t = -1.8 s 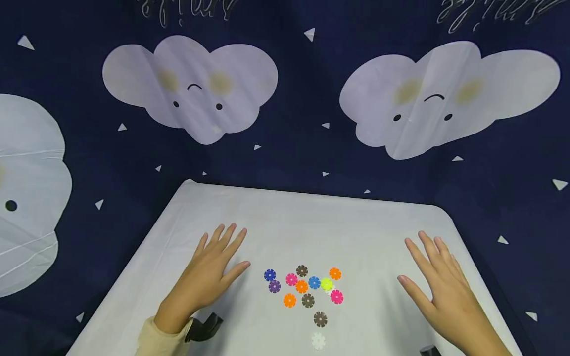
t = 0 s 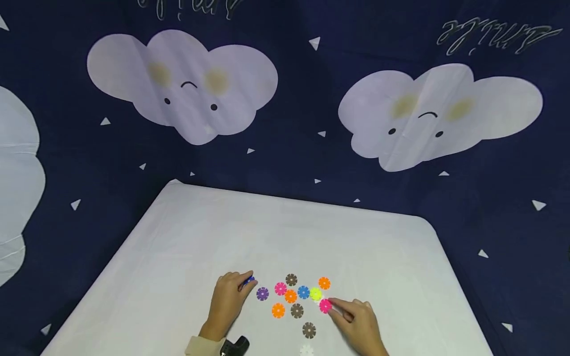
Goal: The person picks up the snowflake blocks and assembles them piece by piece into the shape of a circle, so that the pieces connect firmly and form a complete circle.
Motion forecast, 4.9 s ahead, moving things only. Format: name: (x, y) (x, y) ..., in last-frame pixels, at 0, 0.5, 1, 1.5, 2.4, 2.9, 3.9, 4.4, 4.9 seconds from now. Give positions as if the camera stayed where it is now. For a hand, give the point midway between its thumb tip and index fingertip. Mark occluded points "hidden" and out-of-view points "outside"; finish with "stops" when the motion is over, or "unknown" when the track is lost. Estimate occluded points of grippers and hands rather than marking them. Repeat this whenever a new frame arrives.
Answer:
dark blue snowflake block: (248, 281) (243, 279) (242, 280) (244, 284) (323, 254) (325, 252) (329, 253) (326, 255) (321, 254)
pink snowflake block: (325, 306) (328, 306) (332, 302) (333, 298) (348, 264) (343, 257) (341, 256) (337, 259) (331, 258)
left hand: (259, 278) (244, 278) (243, 280) (248, 284) (322, 255) (322, 253) (324, 253) (323, 257) (315, 256)
right hand: (332, 305) (329, 312) (335, 307) (335, 305) (352, 268) (349, 263) (346, 264) (342, 265) (337, 264)

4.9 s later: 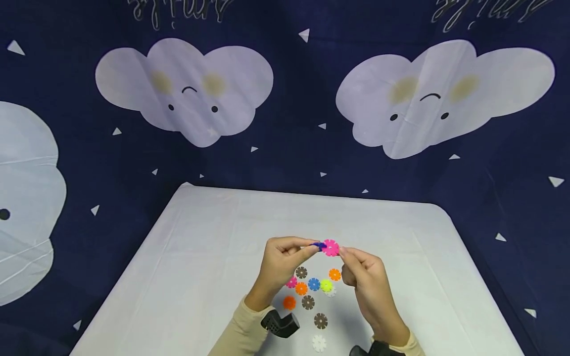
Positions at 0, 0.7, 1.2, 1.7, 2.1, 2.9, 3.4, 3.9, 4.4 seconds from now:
dark blue snowflake block: (320, 245) (296, 251) (297, 253) (296, 251) (306, 251) (312, 251) (315, 255) (315, 259) (322, 269)
pink snowflake block: (330, 248) (308, 252) (309, 254) (308, 252) (317, 254) (323, 252) (326, 258) (326, 261) (331, 263)
neon yellow snowflake block: (327, 286) (327, 284) (332, 285) (335, 267) (336, 254) (337, 252) (338, 259) (338, 261) (341, 255)
left hand: (316, 248) (295, 253) (295, 255) (296, 254) (303, 254) (311, 253) (315, 257) (314, 258) (321, 265)
right hand: (338, 255) (328, 283) (330, 288) (338, 272) (338, 259) (336, 257) (337, 264) (336, 265) (342, 259)

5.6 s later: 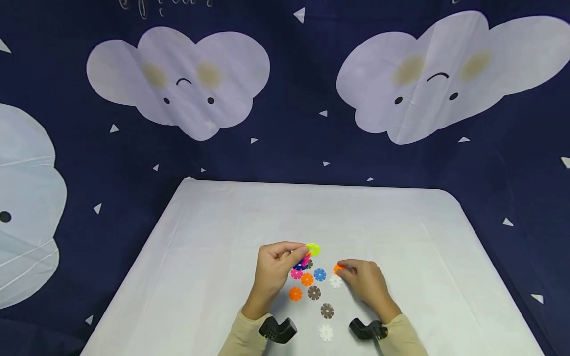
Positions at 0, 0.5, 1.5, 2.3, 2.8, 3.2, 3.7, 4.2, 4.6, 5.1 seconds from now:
dark blue snowflake block: (299, 265) (302, 266) (311, 265) (323, 265) hidden hidden hidden (320, 262) (313, 261) (303, 259)
pink snowflake block: (305, 259) (307, 260) (316, 261) (325, 264) (324, 265) (330, 272) (324, 267) (319, 263) (314, 259) (304, 253)
neon yellow snowflake block: (313, 250) (314, 251) (322, 253) (327, 255) (330, 258) (338, 263) (341, 261) (339, 257) (319, 247) (308, 242)
orange snowflake block: (339, 269) (343, 275) (336, 261) (340, 259) (344, 263) (349, 265) (349, 262) (348, 256) (330, 245) (319, 239)
left hand: (308, 250) (309, 251) (317, 253) (323, 255) (327, 260) (336, 265) (342, 264) (337, 259) (315, 248) (304, 242)
right hand: (338, 268) (339, 277) (338, 259) (344, 259) (346, 260) (350, 262) (353, 259) (352, 253) (353, 253) (336, 281)

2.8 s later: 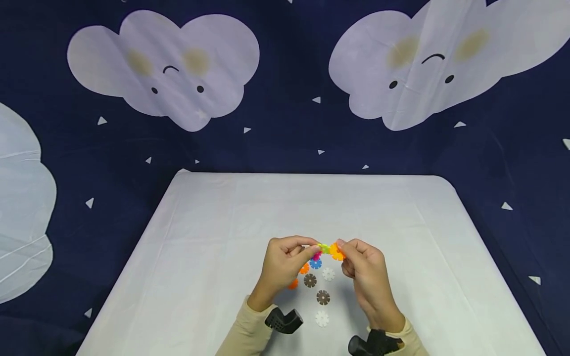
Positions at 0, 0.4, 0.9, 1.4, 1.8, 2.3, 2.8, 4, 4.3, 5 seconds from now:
dark blue snowflake block: hidden hidden hidden (314, 252) (306, 251) (297, 249) (300, 252) hidden hidden hidden
pink snowflake block: (317, 255) (324, 261) (318, 257) (312, 253) (308, 249) (298, 243) (301, 247) hidden hidden hidden
neon yellow snowflake block: (323, 248) (332, 252) (334, 251) (333, 246) (312, 238) (302, 233) (304, 237) (316, 244) (318, 245) (322, 248)
orange snowflake block: (338, 252) (343, 255) (342, 251) (341, 245) (324, 236) (312, 229) (315, 234) (327, 246) (328, 247) (332, 249)
white snowflake block: (328, 274) (328, 274) (328, 274) (328, 274) (328, 274) (328, 274) (328, 275) (339, 240) (338, 245) (328, 258)
left hand: (321, 250) (329, 255) (335, 253) (330, 249) (308, 238) (298, 233) (302, 237) (315, 246) (317, 247) (323, 250)
right hand: (339, 250) (344, 251) (346, 248) (345, 242) (347, 243) (331, 270) (330, 276) (345, 247) (343, 248) (336, 259)

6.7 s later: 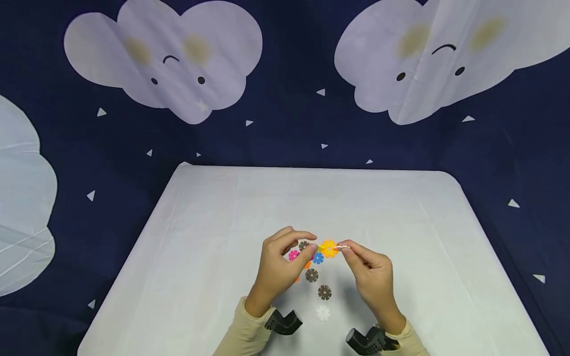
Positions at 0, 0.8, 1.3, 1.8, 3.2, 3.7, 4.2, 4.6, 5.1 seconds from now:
dark blue snowflake block: hidden (294, 269) (299, 270) (300, 273) (301, 285) (303, 285) (305, 285) (311, 285) (304, 283)
pink snowflake block: hidden (299, 267) (298, 266) (299, 269) (303, 280) (304, 280) (309, 281) (315, 281) (308, 279)
neon yellow snowflake block: (320, 248) (298, 261) (293, 257) (294, 259) (303, 268) (304, 267) (309, 270) (313, 271) (306, 269)
orange snowflake block: (329, 248) (311, 253) (303, 251) (304, 253) (315, 265) (318, 265) (321, 266) (326, 267) (319, 263)
white snowflake block: (341, 247) (318, 246) (311, 240) (312, 242) (327, 257) (329, 257) (332, 257) (335, 256) (329, 254)
brown snowflake block: (324, 292) (324, 292) (328, 289) (333, 280) (339, 257) (341, 256) stops
left hand: (317, 245) (310, 251) (302, 245) (304, 247) (317, 258) (319, 258) (323, 259) (326, 259) (320, 257)
right hand: (343, 249) (327, 272) (325, 291) (332, 279) (347, 260) (343, 260) (346, 258) (348, 257) (346, 252)

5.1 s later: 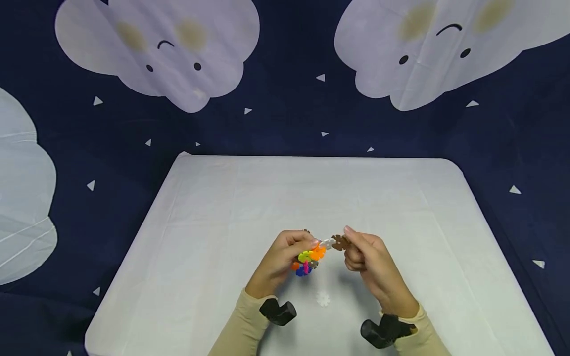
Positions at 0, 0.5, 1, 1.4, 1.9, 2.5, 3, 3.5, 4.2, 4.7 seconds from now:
dark blue snowflake block: (303, 271) (307, 265) (306, 259) (306, 254) (302, 250) (302, 254) (305, 256) (311, 256) (309, 258) (316, 262)
pink snowflake block: (306, 267) (308, 263) (305, 257) (303, 253) (298, 250) hidden hidden (308, 256) (306, 258) (313, 262)
neon yellow snowflake block: (305, 257) (304, 255) (301, 241) hidden hidden hidden hidden hidden hidden hidden
orange snowflake block: (318, 252) (315, 252) (310, 250) (306, 248) (302, 246) hidden hidden (306, 244) (305, 246) (311, 249)
white snowflake block: (328, 243) (323, 243) (318, 236) (309, 232) (303, 228) (308, 236) (311, 238) (318, 238) (318, 241) (324, 246)
brown snowflake block: (340, 242) (335, 241) (330, 237) (322, 231) (315, 228) (320, 235) (323, 238) (329, 239) (329, 241) (338, 248)
white snowflake block: (323, 298) (323, 298) (323, 298) (323, 298) (323, 298) (333, 259) (339, 237) (344, 235) (342, 238) (356, 234)
left hand: (318, 246) (317, 244) (319, 240) (312, 237) (305, 233) (309, 240) (312, 242) (318, 242) (319, 245) (326, 250)
right hand: (345, 241) (340, 245) (334, 241) (331, 249) (322, 295) (336, 263) (347, 240) (349, 238) (346, 240) (356, 237)

